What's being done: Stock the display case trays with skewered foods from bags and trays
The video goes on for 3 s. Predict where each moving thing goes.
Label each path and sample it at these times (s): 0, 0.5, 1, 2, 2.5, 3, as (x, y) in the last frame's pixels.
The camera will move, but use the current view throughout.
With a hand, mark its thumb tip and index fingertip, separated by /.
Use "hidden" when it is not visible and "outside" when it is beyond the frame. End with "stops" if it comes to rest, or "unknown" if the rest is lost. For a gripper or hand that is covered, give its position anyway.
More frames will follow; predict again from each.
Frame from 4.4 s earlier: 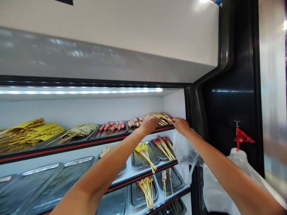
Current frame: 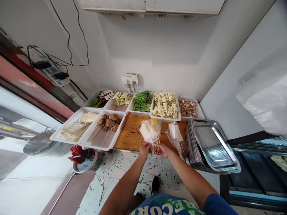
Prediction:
translucent plastic bag: (150, 131) (149, 128) (147, 127) (145, 127) stops
bunch of white and yellow food skewers: (154, 133) (153, 130) (151, 128) (151, 129) (148, 132) (148, 132)
left hand: (151, 143)/(150, 144) (150, 140)/(150, 144) (149, 141)/(150, 141) (143, 134)/(142, 136) (138, 139)/(139, 135) (137, 135)/(138, 133)
right hand: (155, 144)/(154, 146) (154, 142)/(154, 143) (151, 140)/(149, 142) (154, 135)/(153, 137) (154, 141)/(154, 140) (153, 139)/(151, 138)

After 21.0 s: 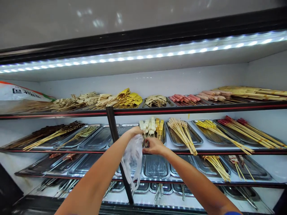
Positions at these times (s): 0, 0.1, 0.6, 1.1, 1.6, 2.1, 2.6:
translucent plastic bag: (133, 159) (128, 159) (118, 171) (120, 171) (124, 172) (125, 172) (128, 173)
left hand: (144, 134)/(143, 135) (142, 136)/(142, 136) (139, 147)/(142, 146) unknown
right hand: (143, 151)/(146, 144) (143, 151)/(146, 143) (143, 149)/(145, 142) (151, 148)/(152, 142) (159, 149)/(156, 142) (151, 146)/(150, 140) (144, 148)/(142, 146)

